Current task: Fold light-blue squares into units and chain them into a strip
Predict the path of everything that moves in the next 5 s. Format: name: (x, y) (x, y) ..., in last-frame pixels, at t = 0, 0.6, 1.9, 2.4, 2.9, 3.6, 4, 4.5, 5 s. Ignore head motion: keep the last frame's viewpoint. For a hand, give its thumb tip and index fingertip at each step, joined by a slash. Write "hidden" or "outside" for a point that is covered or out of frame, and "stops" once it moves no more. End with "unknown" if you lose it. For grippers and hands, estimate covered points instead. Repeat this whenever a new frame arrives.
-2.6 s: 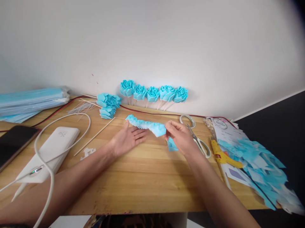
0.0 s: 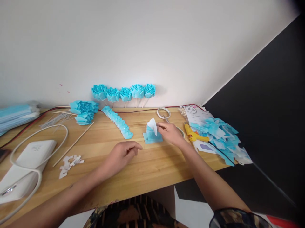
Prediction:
light-blue fabric square: (152, 126) (142, 139) (120, 56) (95, 62) (83, 127) (76, 145) (128, 139) (128, 134) (127, 135)
light-blue fabric square: hidden (136, 147) (128, 155) stops
left hand: (136, 149)/(142, 150) (137, 138)/(136, 136) (116, 52)/(116, 67) (103, 58)/(97, 77) (87, 121)/(90, 122) (78, 138)/(80, 137) (125, 134)/(123, 140) (126, 132)/(125, 134) (122, 134)/(125, 135)
right hand: (157, 127)/(153, 129) (149, 130)/(140, 134) unknown

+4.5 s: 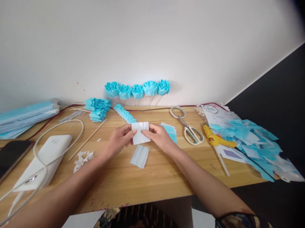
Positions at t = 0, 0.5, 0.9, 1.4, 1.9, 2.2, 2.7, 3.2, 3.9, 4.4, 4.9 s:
light-blue fabric square: (141, 133) (140, 135) (141, 137) (139, 138) (139, 136) (139, 137) (139, 138) (142, 132) (146, 123) stops
light-blue fabric square: (140, 156) (140, 156) (140, 156) (140, 156) (140, 156) (140, 156) (140, 156) (140, 156) (140, 156) (139, 156) (139, 143)
left hand: (137, 131)/(137, 133) (133, 133)/(137, 135) (134, 131)/(139, 130) (138, 134)/(134, 141) (137, 133)/(134, 139) (138, 134)/(135, 139) (138, 134)/(137, 137) (136, 131)/(133, 138) (133, 128)/(131, 134) (132, 127)/(133, 133) (140, 137)/(139, 142)
right hand: (142, 131)/(140, 131) (149, 128)/(143, 126) (143, 134)/(142, 137) (141, 136)/(141, 136) (143, 133)/(143, 134) (143, 135)/(141, 132) (143, 135)/(142, 137) (151, 125)/(149, 127) (156, 122)/(151, 115) (141, 146)/(142, 147) (144, 138)/(142, 138)

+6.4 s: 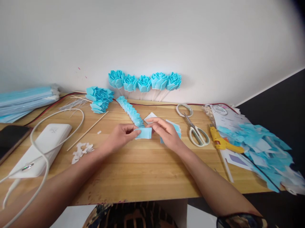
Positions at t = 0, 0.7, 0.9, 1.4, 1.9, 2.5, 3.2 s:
light-blue fabric square: (144, 133) (147, 131) (158, 116) (159, 118) (159, 118) (159, 118) hidden
light-blue fabric square: hidden hidden hidden (171, 133) (169, 134) (164, 128) (143, 132)
left hand: (142, 132)/(138, 138) (140, 128)/(138, 133) (138, 124)/(135, 129) (139, 127)/(137, 131) (139, 126)/(139, 132) (140, 127)/(140, 134) (145, 133)/(146, 133)
right hand: (153, 126)/(146, 123) (152, 126)/(151, 129) (163, 116)/(162, 114) (172, 116)/(170, 119) (171, 130)/(172, 131) (169, 122)/(168, 125) (156, 129)/(149, 127)

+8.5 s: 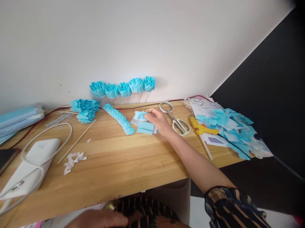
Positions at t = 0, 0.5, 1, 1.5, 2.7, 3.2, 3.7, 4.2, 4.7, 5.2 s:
light-blue fabric square: (141, 116) (137, 120) (136, 119) (136, 119) (134, 121) stops
light-blue fabric square: hidden hidden hidden hidden (142, 129) (139, 117) (131, 118) (126, 115) (124, 118) (127, 116)
right hand: (145, 116)/(145, 115) (140, 121)/(139, 115) (141, 122)/(138, 114) (144, 118)/(139, 115) (148, 129)/(149, 126) (150, 118)/(149, 116) (146, 116)/(145, 107) (146, 117)/(141, 115) (143, 114)/(140, 113) (142, 118)/(142, 118)

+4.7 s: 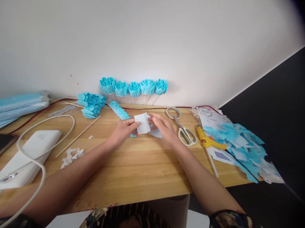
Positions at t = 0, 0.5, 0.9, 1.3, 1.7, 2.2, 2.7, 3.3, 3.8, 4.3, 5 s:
light-blue fabric square: (142, 124) (146, 123) (146, 128) (146, 129) (155, 119) (150, 120) stops
light-blue fabric square: hidden hidden hidden hidden (156, 131) (156, 132) (156, 121) (160, 115) (145, 124) (145, 126) (146, 127)
light-blue fabric square: hidden hidden hidden hidden hidden hidden hidden (161, 110) (155, 111) stops
left hand: (142, 123)/(144, 126) (141, 122)/(143, 123) (140, 124)/(143, 127) (142, 123)/(141, 128) (138, 119)/(138, 125) (138, 120)/(138, 127) (139, 122)/(140, 129) (140, 120)/(142, 128) (142, 125)/(145, 120) (139, 126)/(146, 128) (142, 125)/(141, 131)
right hand: (153, 119)/(148, 116) (150, 122)/(150, 122) (152, 120)/(145, 119) (147, 126)/(147, 129) (157, 117)/(155, 119) (157, 127)/(157, 127) (166, 120)/(162, 120) (165, 114)/(162, 112) (151, 123)/(148, 121) (151, 121)/(145, 121) (150, 123)/(149, 125)

